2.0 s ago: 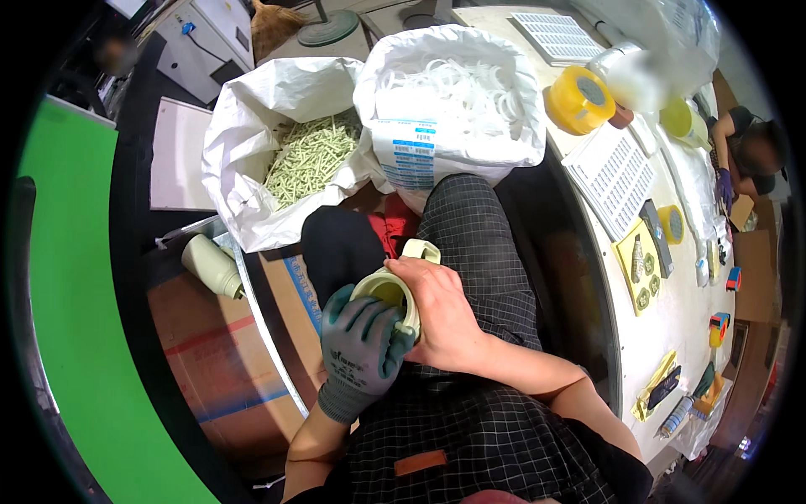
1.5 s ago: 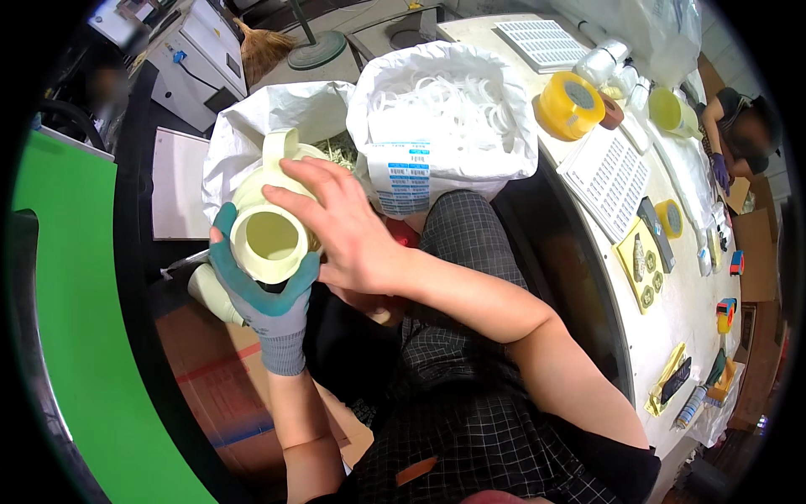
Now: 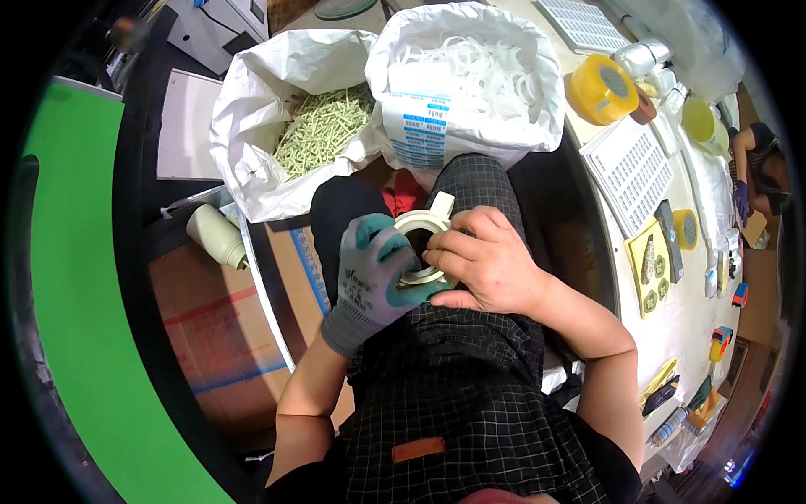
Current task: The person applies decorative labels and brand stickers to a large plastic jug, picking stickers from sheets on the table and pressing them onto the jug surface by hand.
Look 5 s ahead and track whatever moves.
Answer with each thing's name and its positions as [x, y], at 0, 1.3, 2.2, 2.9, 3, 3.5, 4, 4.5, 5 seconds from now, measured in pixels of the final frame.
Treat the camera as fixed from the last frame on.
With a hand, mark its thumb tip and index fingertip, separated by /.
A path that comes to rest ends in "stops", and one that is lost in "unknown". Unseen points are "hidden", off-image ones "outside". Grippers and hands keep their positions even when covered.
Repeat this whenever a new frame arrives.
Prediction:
pale green plastic jug: [422, 248] [439, 263] [448, 299] [430, 252] [431, 252] [435, 251] [426, 275] [436, 262] [436, 262]
small tape-wrapped blade: [647, 261] [647, 261] [647, 261] [647, 261] [647, 261] [647, 261] [647, 261] [652, 242] [604, 174]
blue and white label: hidden hidden hidden [373, 234] [372, 237] [374, 216] hidden hidden hidden
left hand: [433, 281]/[412, 257] [430, 241]/[424, 212] [423, 122]/[420, 110] [359, 239]/[357, 233] [357, 240]/[355, 236] [348, 259]/[326, 232] [420, 299]/[422, 260] [561, 236]/[578, 200] [570, 219]/[583, 188]
right hand: [440, 295]/[441, 260] [449, 310]/[471, 277] [516, 330]/[515, 282] [473, 329]/[495, 276] [471, 330]/[494, 280] [491, 322]/[511, 255] [435, 211]/[441, 181] [648, 243]/[652, 235] [604, 173]/[611, 178]

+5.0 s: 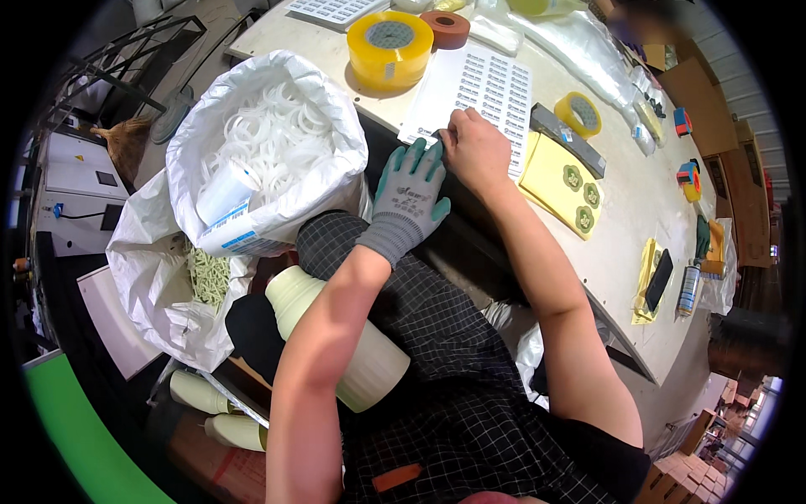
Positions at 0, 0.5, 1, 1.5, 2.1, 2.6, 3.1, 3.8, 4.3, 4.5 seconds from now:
pale green plastic jug: [340, 338] [340, 338] [320, 325] [340, 339] [338, 338] [320, 368] [340, 346] stops
small tape-wrapped blade: [443, 135] [447, 130] [380, 234] [331, 320] [338, 292] [324, 345] [589, 216] [579, 184] [554, 226] [465, 271]
brand name sticker: hidden hidden hidden [330, 340] [339, 326] hidden hidden hidden hidden hidden
green flower-shaped sticker: hidden hidden hidden hidden hidden hidden [576, 179] [566, 172] [523, 190] [432, 250]
left hand: [443, 200]/[437, 160] [448, 200]/[440, 164] [419, 341]/[408, 310] [376, 380]/[351, 369] [383, 374]/[349, 349] [261, 314]/[246, 291] [364, 262]/[349, 216] [541, 240]/[549, 199] [508, 223]/[497, 202] [419, 249]/[413, 243]
right hand: [447, 130]/[458, 129] [447, 129]/[463, 129] [368, 242]/[390, 231] [334, 331]/[345, 310] [341, 304]/[362, 275] [322, 358]/[329, 329] [568, 210]/[575, 203] [577, 190]/[578, 178] [531, 226]/[531, 208] [464, 269]/[449, 262]

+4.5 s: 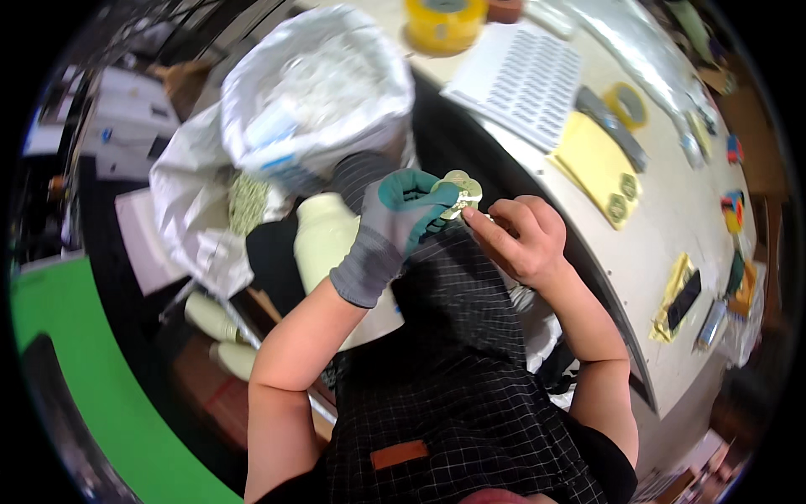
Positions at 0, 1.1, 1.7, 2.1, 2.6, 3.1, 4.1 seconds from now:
pale green plastic jug: [340, 267] [347, 279] [347, 277] [432, 196] [647, 25] stops
small tape-wrapped blade: [485, 217] [426, 283] [398, 313] [523, 210] hidden hidden hidden
green flower-shaped sticker: [457, 194] [331, 283] [328, 283] hidden hidden hidden hidden
left hand: [445, 191]/[442, 187] [328, 283]/[314, 303] [320, 282]/[316, 292] [286, 293]/[290, 293] [299, 295]/[287, 287] [247, 326]/[244, 340] [227, 317]/[215, 336]
right hand: [487, 223]/[471, 207] [425, 289]/[414, 267] [397, 335]/[389, 289] [507, 217]/[510, 181] [604, 72]/[630, 68] [461, 192]/[464, 160] [440, 207]/[450, 179]

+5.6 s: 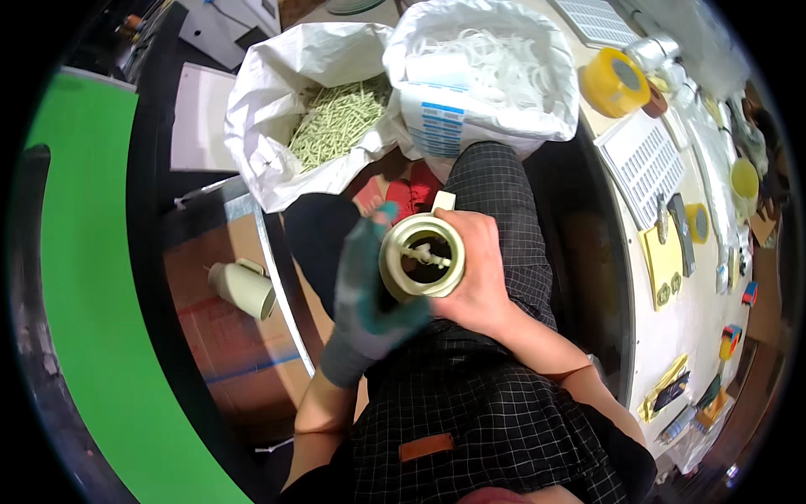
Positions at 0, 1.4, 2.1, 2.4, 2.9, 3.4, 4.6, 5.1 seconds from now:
pale green plastic jug: [423, 256] [407, 239] [416, 232] [417, 240] [410, 231] [419, 231] [505, 269] [450, 275]
translucent white ring: hidden hidden [480, 88] [403, 200] [404, 222] hidden hidden hidden
left hand: [424, 286]/[377, 218] [437, 277]/[379, 218] [440, 266]/[375, 199] [439, 260]/[408, 224] [421, 259]/[400, 224] [394, 251]/[391, 221] [466, 261]/[457, 238] [405, 166]/[393, 151]
right hand: [415, 288]/[435, 213] [464, 83]/[463, 79] [476, 85]/[474, 82] [422, 253]/[423, 229] [434, 284]/[424, 249] [429, 288]/[430, 257] [567, 288]/[568, 246] [506, 323]/[504, 265]

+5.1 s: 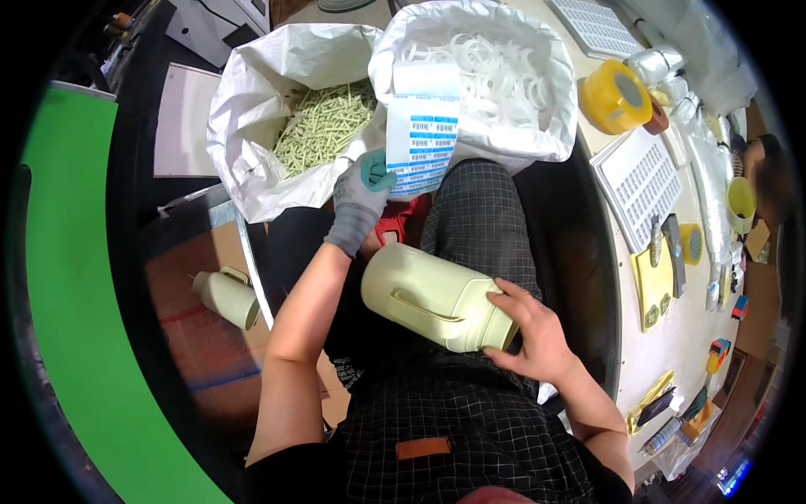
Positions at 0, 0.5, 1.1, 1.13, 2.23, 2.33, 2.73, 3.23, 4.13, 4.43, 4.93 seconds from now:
pale green plastic jug: [438, 299] [439, 294] [424, 277] [425, 278] [424, 286] [433, 276] [435, 260] stops
small tape-wrapped blade: [655, 241] [655, 241] [655, 241] [655, 241] [655, 241] [655, 241] [654, 217] [655, 164] [655, 169] [656, 165] [598, 202]
strip of blue labels: [423, 139] [421, 142] [426, 117] stops
left hand: [396, 179]/[384, 162] [389, 181]/[383, 168] [345, 269]/[345, 264] [345, 269]/[346, 264] [426, 313]/[417, 275] [442, 308]/[442, 271] [564, 261]/[588, 217] [598, 251]/[620, 215] unknown
right hand: [493, 348]/[493, 293] [487, 357]/[501, 278] [468, 354]/[494, 281] [468, 355]/[494, 282] [419, 224]/[423, 193] [494, 214]/[500, 186] [647, 227]/[657, 216] [650, 169]/[651, 160] [650, 171]/[653, 168] [653, 167]/[655, 159] [604, 188]/[605, 167]

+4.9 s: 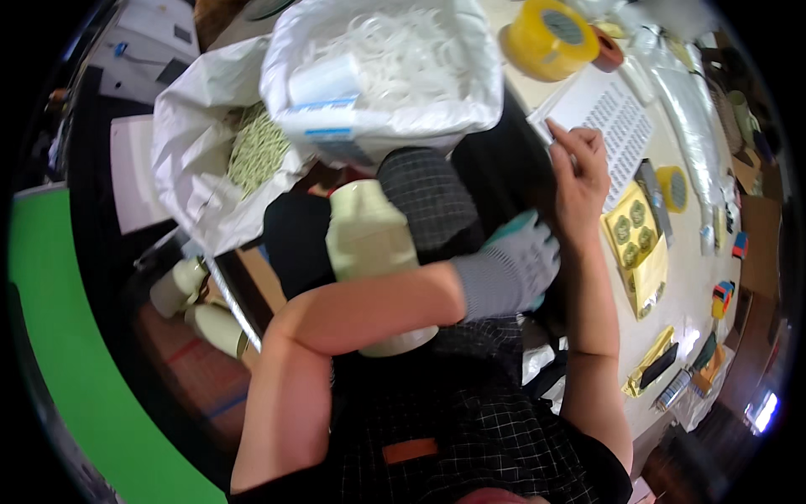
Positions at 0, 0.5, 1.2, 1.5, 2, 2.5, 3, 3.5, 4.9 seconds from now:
pale green plastic jug: [378, 262] [377, 278] [377, 281] [379, 280] [379, 279] [350, 282] [349, 266] [400, 311] [400, 311]
small tape-wrapped blade: [548, 165] [411, 276] [411, 281] [417, 279] [432, 267] [543, 284] [642, 296] [623, 237] [638, 266]
blue and white label: hidden hidden hidden hidden hidden [403, 330] [392, 309] [433, 339] hidden
yellow flower sticker sheet: [642, 271] [642, 271] [642, 271] [642, 271] [642, 271] [642, 271] [639, 283] [634, 224] [632, 222]
left hand: [536, 295]/[538, 262] [387, 317]/[373, 303] [386, 328]/[371, 314] [388, 321]/[380, 299] [358, 311]/[351, 291] [316, 208]/[313, 194] [322, 187]/[317, 176] [458, 226]/[465, 187] [598, 274]/[624, 249]
right hand: [549, 150]/[546, 125] [415, 283]/[384, 270] [417, 286]/[383, 274] [419, 284]/[389, 270] [416, 278]/[409, 252] [522, 284]/[541, 264] [633, 296]/[646, 292] [610, 238]/[626, 241] [630, 270]/[636, 271]

